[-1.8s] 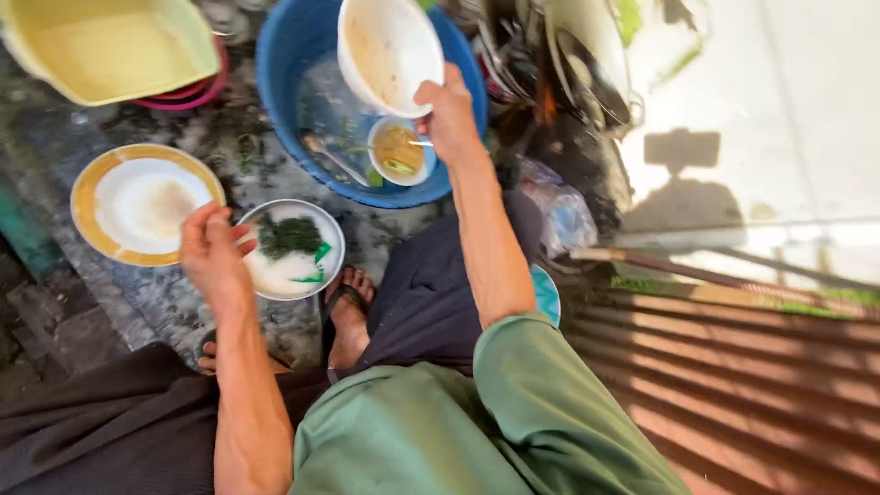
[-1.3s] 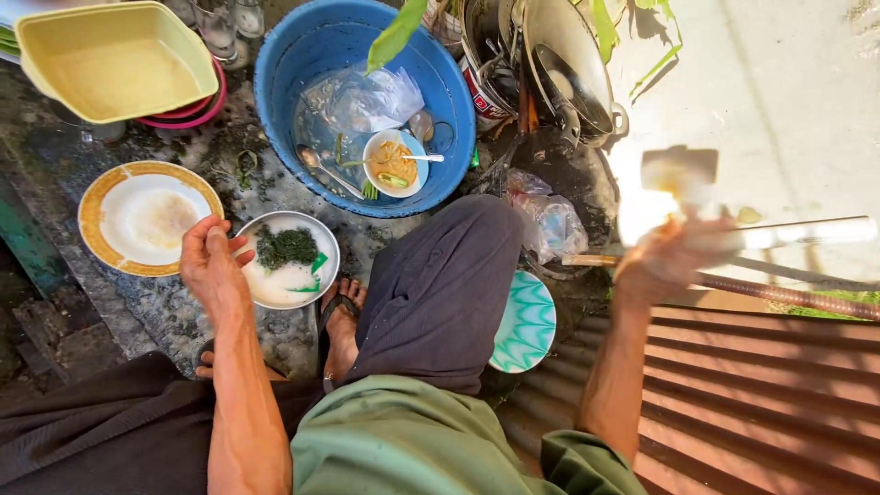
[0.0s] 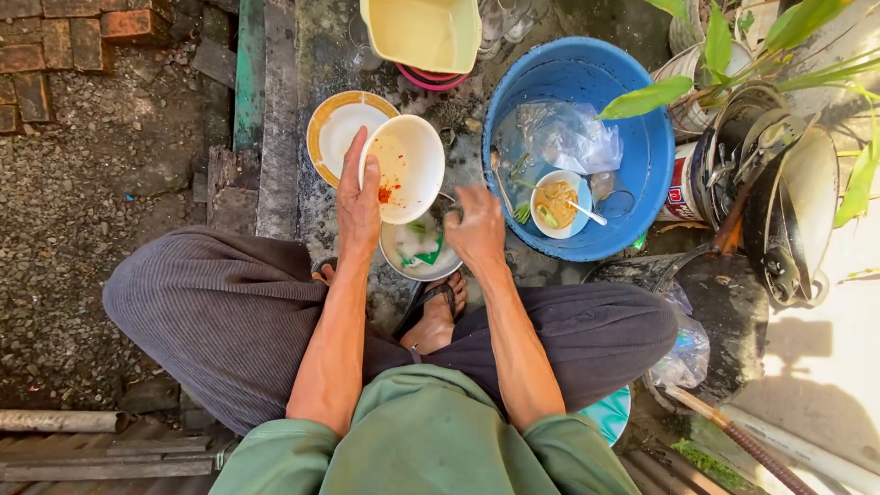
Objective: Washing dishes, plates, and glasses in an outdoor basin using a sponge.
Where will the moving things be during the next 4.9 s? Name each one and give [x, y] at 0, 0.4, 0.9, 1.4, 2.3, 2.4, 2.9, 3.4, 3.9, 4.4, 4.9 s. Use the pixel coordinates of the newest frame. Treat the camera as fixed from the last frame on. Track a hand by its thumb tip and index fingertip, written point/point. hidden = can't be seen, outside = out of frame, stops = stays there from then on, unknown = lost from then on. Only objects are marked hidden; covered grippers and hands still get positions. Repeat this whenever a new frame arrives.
white bowl: [403, 169] [424, 168] [414, 161] [406, 168] [437, 190] [438, 196] [435, 190] [451, 205] [443, 215] [430, 205] [434, 220]
dark green scouring pad: [446, 222] [446, 222] [446, 222] [446, 222] [412, 204] [417, 183] [437, 206] [460, 206] [484, 206] [509, 206] [486, 191]
left hand: [372, 159]/[363, 129] [389, 155]/[391, 131] [387, 143]/[381, 119] [377, 158]/[364, 128] [386, 176]/[388, 165] [395, 178]/[396, 167] [402, 174]/[398, 160] [415, 184]/[413, 172] [416, 177]/[425, 182] [390, 172]/[402, 178] [407, 182]/[418, 190]
right hand: [452, 214]/[461, 187] [394, 222]/[396, 209] [635, 255]/[642, 251] [581, 262]/[592, 248] [405, 209]/[396, 202] [419, 191]/[423, 167] [433, 219]/[436, 200] [438, 208]/[446, 193] [397, 267]/[411, 218] [482, 194]/[498, 198] [472, 174]/[475, 176]

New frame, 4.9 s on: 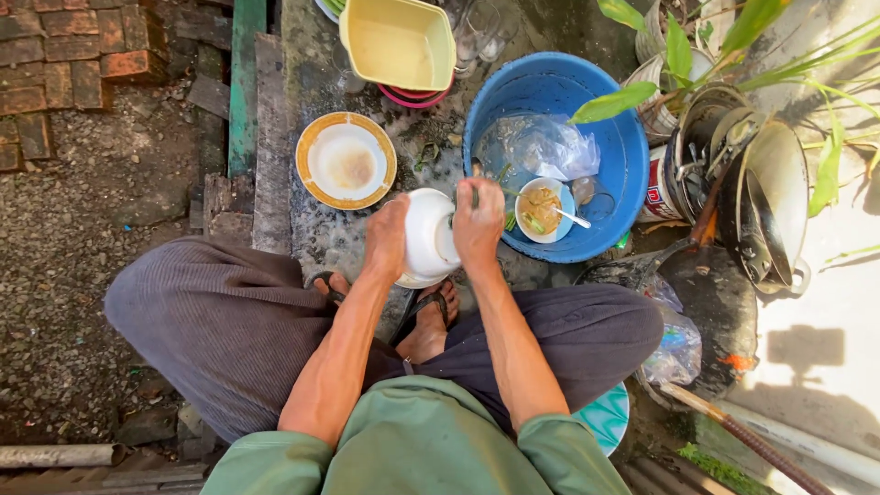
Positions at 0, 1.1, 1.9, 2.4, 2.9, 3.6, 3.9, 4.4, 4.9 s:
white bowl: [429, 232] [408, 194] [408, 209] [428, 205] [362, 143] [352, 151] stops
dark green scouring pad: [474, 198] [453, 218] [438, 206] [441, 221] [443, 237] [443, 237] [443, 237] [409, 237] [423, 251]
small metal spoon: [571, 217] [571, 217] [571, 217] [571, 217] [571, 217] [565, 206] [510, 203] [381, 197] [415, 227]
left hand: [400, 197]/[411, 205] [435, 211]/[394, 177] [384, 193]/[377, 175] [407, 194]/[407, 169] [333, 143]/[319, 123] [396, 153]/[349, 112] [441, 231]/[426, 206] [383, 204]/[387, 213] [406, 227]/[407, 249]
right hand: [461, 185]/[464, 187] [444, 205]/[450, 191] [431, 216]/[436, 188] [401, 214]/[402, 189] [525, 210]/[531, 200] [558, 222]/[561, 222] [537, 217]/[537, 224] [403, 232]/[422, 212] [424, 223]/[428, 212]

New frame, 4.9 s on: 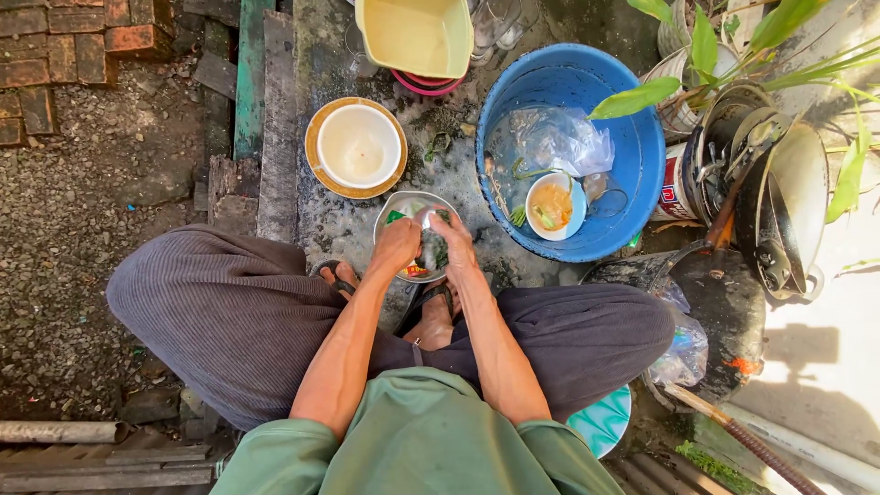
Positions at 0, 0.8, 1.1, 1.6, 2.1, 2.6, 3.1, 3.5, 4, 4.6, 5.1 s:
dark green scouring pad: [433, 249] [424, 240] [424, 240] [424, 240] [424, 240] [424, 240] [424, 240] [424, 240] [414, 242] [424, 240] [430, 239]
small metal spoon: [425, 221] [447, 213] [436, 160] [414, 43] stops
large metal spoon: hidden hidden hidden hidden hidden hidden [374, 161] [399, 163] [396, 196] [434, 208] [443, 206]
left hand: [416, 220]/[415, 242] [418, 221]/[416, 221] [413, 189]/[411, 189] [405, 196]/[402, 189] [406, 200]/[406, 193] [425, 209]/[425, 205] [386, 168]/[390, 168] [396, 174]/[404, 185] [386, 196]/[391, 207] [419, 217]/[414, 226] [420, 217]/[416, 223]
right hand: [434, 217]/[438, 206] [437, 203]/[454, 200] [450, 136]/[446, 138] [496, 182]/[502, 188] [486, 198]/[484, 200] [509, 201]/[514, 208] [458, 248]/[462, 247] [740, 339]/[747, 345] [410, 245]/[419, 214] [423, 200]/[427, 196] [434, 199]/[432, 201]

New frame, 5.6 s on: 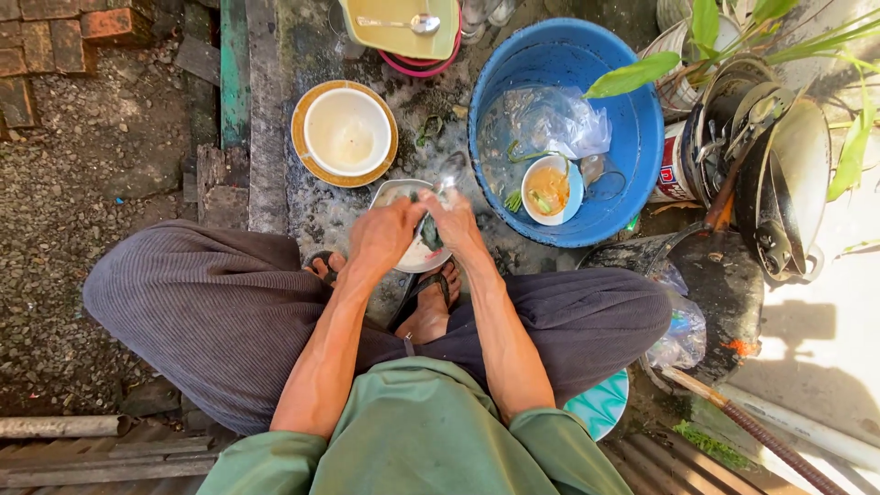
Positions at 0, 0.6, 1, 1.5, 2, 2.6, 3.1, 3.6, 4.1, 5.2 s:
dark green scouring pad: [430, 231] [410, 163] [414, 193] [407, 204] [407, 204] [407, 204] [407, 204] [407, 204] [407, 204] [407, 170]
large metal spoon: [443, 182] [405, 69] [436, 34] stops
blue and white bowl: [553, 190] [553, 190] [553, 190] [553, 178] [524, 165] [599, 135] [807, 369] [774, 365] [659, 233] [439, 189]
left hand: [421, 208]/[413, 215] [372, 150]/[351, 128] [370, 159]/[343, 134] [383, 161]/[359, 133] [388, 169]/[373, 143] [382, 164]/[377, 146] [379, 160]/[375, 141] [391, 158]/[382, 142] [462, 212]/[464, 169] [388, 166]/[389, 156]
right hand: [423, 193]/[435, 180] [394, 124]/[398, 134] [386, 144]/[406, 136] [557, 187]/[573, 192] [528, 187]/[532, 182] [588, 174]/[583, 165] [786, 406]/[793, 381] [762, 383]/[796, 398] [655, 266]/[682, 248] [398, 186]/[408, 145]

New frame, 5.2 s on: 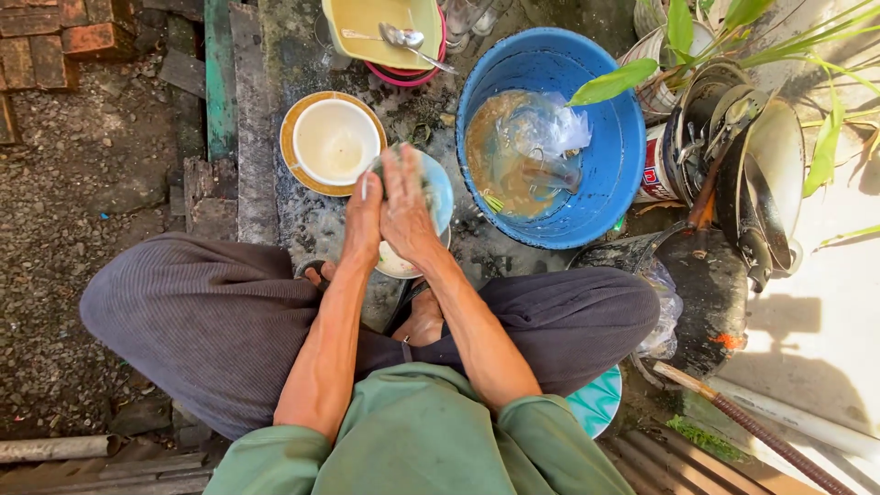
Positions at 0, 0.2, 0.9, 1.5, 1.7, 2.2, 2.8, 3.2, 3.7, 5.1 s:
dark green scouring pad: [389, 179] [395, 194] [411, 204] [424, 213] [429, 216] [413, 207] [399, 198] [390, 192] [405, 207] hidden
blue and white bowl: [419, 197] [405, 198] [406, 209] [411, 226] [407, 228] [406, 247] [416, 214] [358, 155] [325, 145] [325, 145]
clear glass mug: [554, 176] [554, 176] [554, 176] [554, 176] [554, 176] [554, 176] [554, 176] [554, 176] [554, 176] [427, 204]
left hand: [370, 175]/[371, 166] [367, 178]/[367, 169] [373, 188]/[372, 181] [378, 190]/[390, 191] [386, 195]/[394, 194] [386, 200]/[395, 190] [432, 219]/[415, 227] [406, 191]/[388, 171] [392, 186]/[385, 168] [438, 223]/[414, 170]
right hand: [381, 195]/[389, 155] [393, 210]/[390, 173] [388, 244]/[392, 212] [451, 187]/[455, 182] [415, 207]/[434, 189] [385, 210]/[395, 205] [452, 180]/[429, 189] [391, 161]/[402, 150] [389, 215]/[404, 189] [419, 222]/[412, 233]

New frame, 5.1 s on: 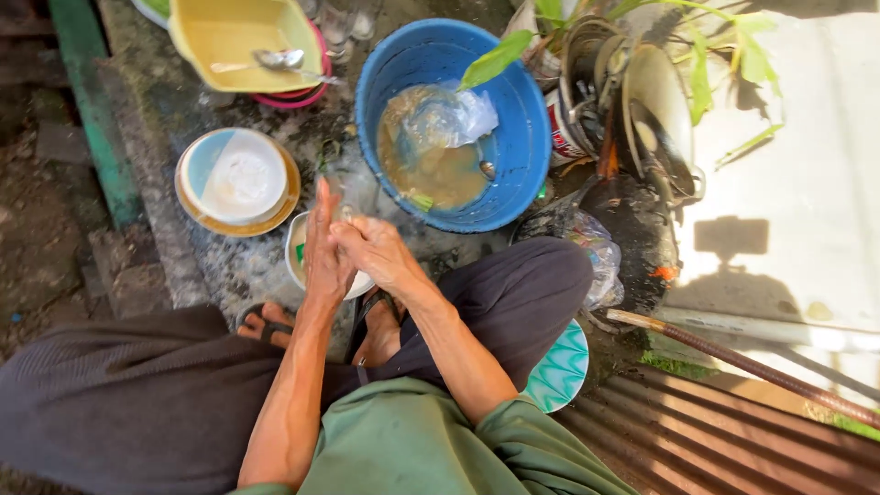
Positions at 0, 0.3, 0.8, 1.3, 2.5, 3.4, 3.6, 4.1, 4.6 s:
dark green scouring pad: hidden [330, 255] [357, 231] [297, 187] [280, 257] [315, 278] [316, 278] [383, 212] [330, 279]
clear glass mug: [344, 213] [273, 217] [289, 211] [295, 206] [291, 248] [306, 260] [307, 263] [318, 240] [322, 229]
left hand: [360, 228]/[321, 184] [254, 222]/[235, 192] [273, 210]/[248, 189] [281, 211]/[272, 184] [251, 218]/[283, 216] [260, 212]/[279, 218] [282, 219]/[297, 225] [287, 224]/[302, 223] [290, 224]/[299, 205]
right hand: [341, 233]/[339, 246] [342, 232]/[347, 226] [358, 247]/[361, 218] [282, 215]/[282, 205] [285, 281]/[285, 228] [293, 300]/[290, 261] [309, 302]/[294, 256] [375, 211]/[379, 187] [318, 265]/[310, 264]

